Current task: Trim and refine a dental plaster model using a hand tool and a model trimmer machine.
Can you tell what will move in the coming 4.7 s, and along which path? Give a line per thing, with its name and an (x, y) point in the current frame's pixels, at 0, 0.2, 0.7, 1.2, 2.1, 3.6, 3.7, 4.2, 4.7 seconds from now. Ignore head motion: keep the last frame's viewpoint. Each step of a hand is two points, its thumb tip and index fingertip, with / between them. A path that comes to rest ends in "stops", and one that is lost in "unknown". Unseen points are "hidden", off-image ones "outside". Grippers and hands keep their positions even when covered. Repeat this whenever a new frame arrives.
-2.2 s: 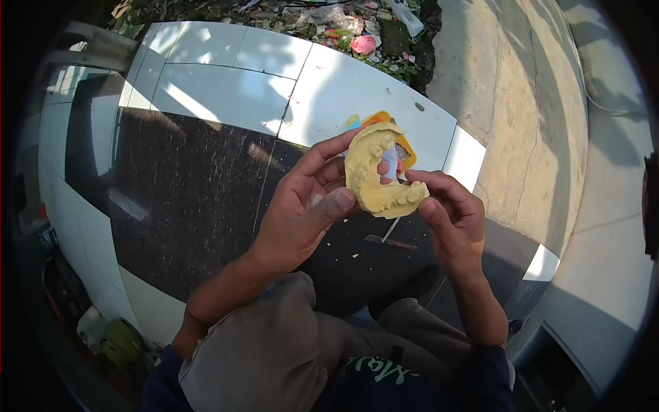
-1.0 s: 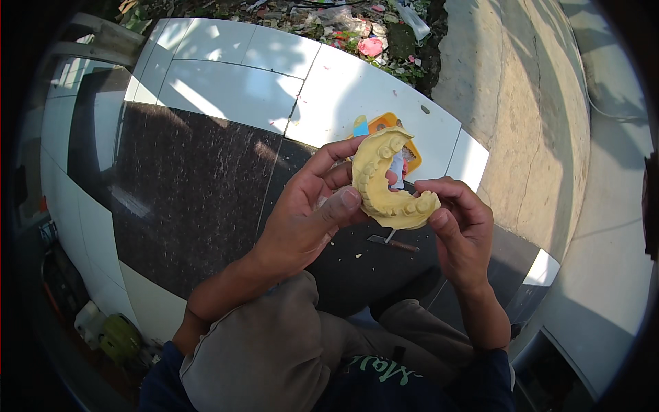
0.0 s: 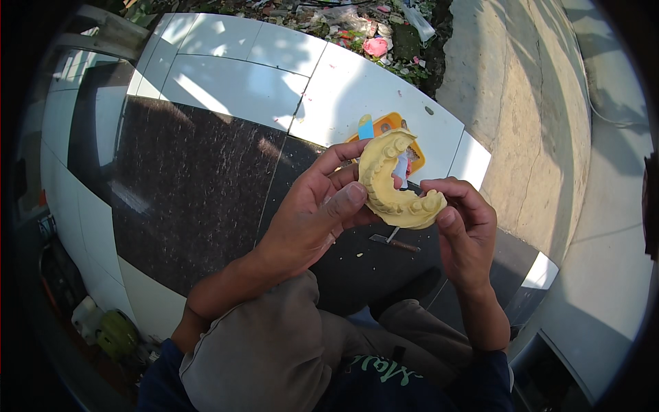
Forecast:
yellow dental plaster model: (379, 183) (378, 184) (359, 211) (354, 232) (264, 169) (276, 169) stops
silver scalpel: (392, 235) (392, 235) (399, 225) (402, 221) (425, 186) (379, 176) (373, 178) (372, 165) (372, 165)

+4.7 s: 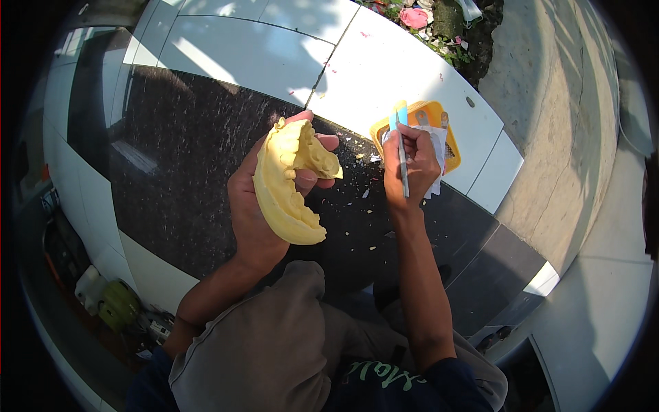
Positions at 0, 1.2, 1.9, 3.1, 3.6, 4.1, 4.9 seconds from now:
yellow dental plaster model: (281, 179) (349, 320) (352, 322) (350, 295) (315, 282) (303, 269) (356, 229)
silver scalpel: (403, 160) (453, 385) (437, 396) (428, 351) (489, 344) (484, 329) (475, 297)
left hand: (316, 174)/(300, 112) (361, 303)/(379, 220) (354, 307)/(367, 225) (351, 303)/(367, 202) (366, 287)/(359, 205) (360, 287)/(356, 213) (364, 246)/(376, 173)
right hand: (394, 135)/(401, 131) (403, 326)/(426, 321) (387, 338)/(409, 338) (384, 305)/(384, 316) (435, 311)/(476, 275) (438, 291)/(470, 254) (418, 245)/(462, 226)

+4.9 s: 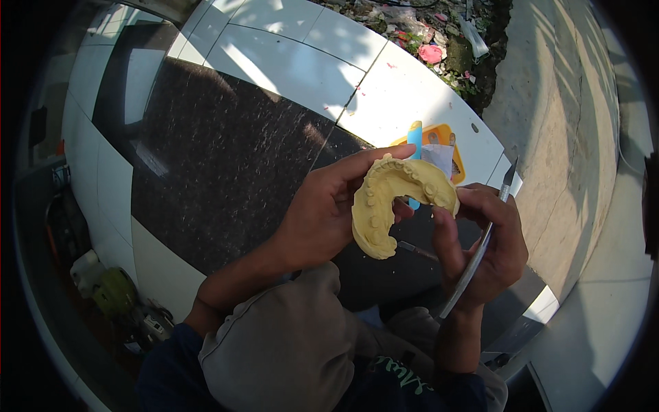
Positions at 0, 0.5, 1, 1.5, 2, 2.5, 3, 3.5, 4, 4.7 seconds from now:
yellow dental plaster model: (389, 194) (419, 196) (423, 200) (425, 196) (425, 193) (419, 189) (366, 181) (366, 198) (375, 213) (395, 196)
silver scalpel: (481, 247) (500, 246) (500, 241) (500, 238) (503, 232) (499, 229) (528, 224) (435, 205) (450, 173) (481, 138)
blue plastic spatula: (415, 144) (415, 144) (415, 144) (415, 144) (415, 144) (415, 144) (415, 144) (415, 144) (464, 144) (487, 135)
left hand: (396, 203)/(404, 157) (391, 195)/(404, 167) (398, 197)/(407, 169) (404, 210)/(410, 161) (403, 199)/(408, 160) (390, 169)/(405, 164) (356, 162)/(373, 163) (365, 166)/(373, 187) (387, 181)/(382, 194) (406, 169)/(386, 149)
right hand: (434, 208)/(465, 189) (459, 206)/(488, 189) (461, 201)/(488, 184) (464, 194)/(488, 180) (463, 194)/(490, 176) (457, 193)/(484, 175) (528, 180)/(514, 166) (434, 199)/(438, 189) (439, 174)/(450, 154) (489, 157)/(489, 146)

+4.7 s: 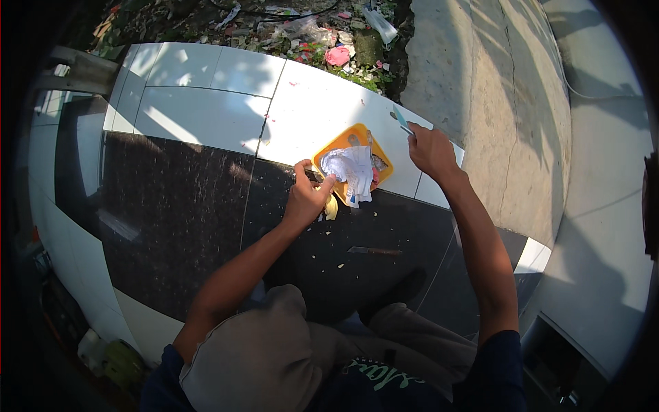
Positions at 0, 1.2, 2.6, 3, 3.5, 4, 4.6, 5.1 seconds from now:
yellow dental plaster model: (331, 207) (197, 206) hidden hidden outside outside stops
silver scalpel: (404, 124) (468, 224) hidden hidden hidden hidden hidden hidden
blue plastic spatula: (402, 121) (479, 237) hidden outside hidden hidden hidden hidden
orange plastic tray with paper and supplies: (353, 165) (227, 142) hidden hidden outside stops
brown-handled knife: (375, 250) hidden hidden outside hidden hidden hidden hidden
round blue plaster cast: (335, 165) hidden hidden hidden hidden hidden outside hidden
left hand: (332, 179)/(312, 165) (188, 162)/(182, 155) outside unknown
right hand: (417, 140)/(415, 128) (466, 251)/(472, 237) unknown

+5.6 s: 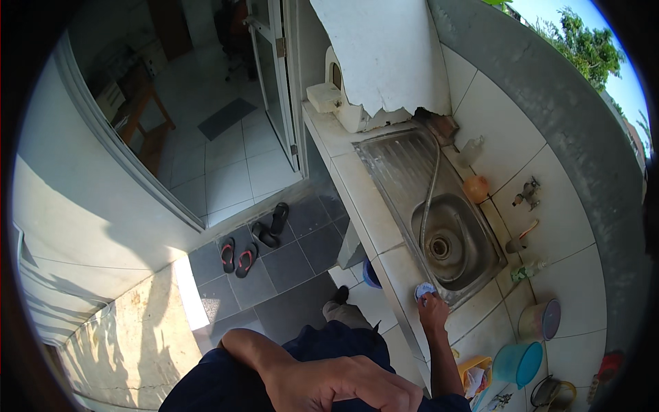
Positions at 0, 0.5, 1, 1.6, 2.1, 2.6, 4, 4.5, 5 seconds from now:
brown-handled knife: (469, 399) (469, 399) (469, 399) (469, 399) (469, 399) hidden (304, 142) (262, 136) (306, 116)
white cover sheet with broken edge: (381, 57) (381, 57) (381, 57) (387, 75) (400, 77) (380, 53) (338, 48) stops
left hand: outside (383, 45)/(426, 68) (305, 76)/(305, 72) (309, 103)/(309, 99) (313, 99)/(313, 96) (306, 100)/(303, 96) (314, 111)/(327, 94) (280, 104)/(293, 98) (267, 56)/(275, 51)
right hand: (420, 301)/(424, 299) (417, 214)/(419, 210) (389, 155)/(389, 157) (405, 270)/(405, 272) (452, 408)/(455, 411) outside (292, 136)/(295, 142) (255, 131)/(257, 138) (299, 115)/(297, 122)

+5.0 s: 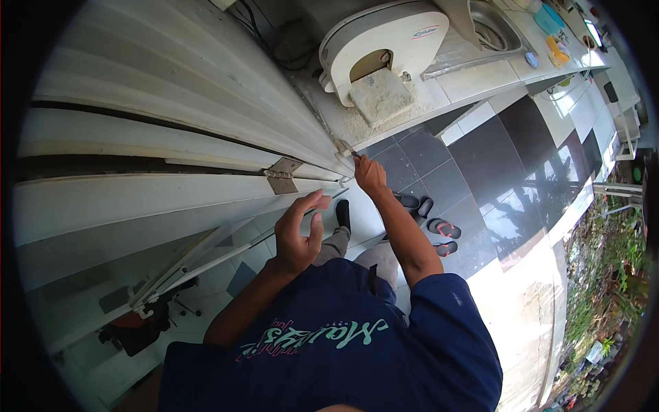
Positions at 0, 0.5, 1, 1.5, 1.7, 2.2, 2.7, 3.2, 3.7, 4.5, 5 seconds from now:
brown-handled knife: (350, 150) (406, 131) (392, 125) (368, 131) (404, 124) (346, 141) (368, 137) (412, 132) (368, 118) (387, 114) (395, 123)
left hand: (315, 216)/(316, 192) (296, 235)/(300, 216) (299, 233)/(305, 216) (303, 229)/(308, 213) (309, 228)/(315, 213) (339, 225)/(346, 210) (326, 227)/(333, 214) (325, 225)/(333, 212) (369, 164)/(377, 135) (384, 148)/(387, 118) (389, 152)/(395, 120)
right hand: (360, 157)/(365, 162) (393, 133)/(394, 146) (390, 131)/(394, 142) (385, 139)/(391, 147) (401, 136)/(406, 143) (355, 150)/(363, 152) (367, 145)/(375, 152) (404, 139)/(402, 149) (383, 141)/(392, 148) (390, 130)/(399, 135) (400, 130)/(409, 135)

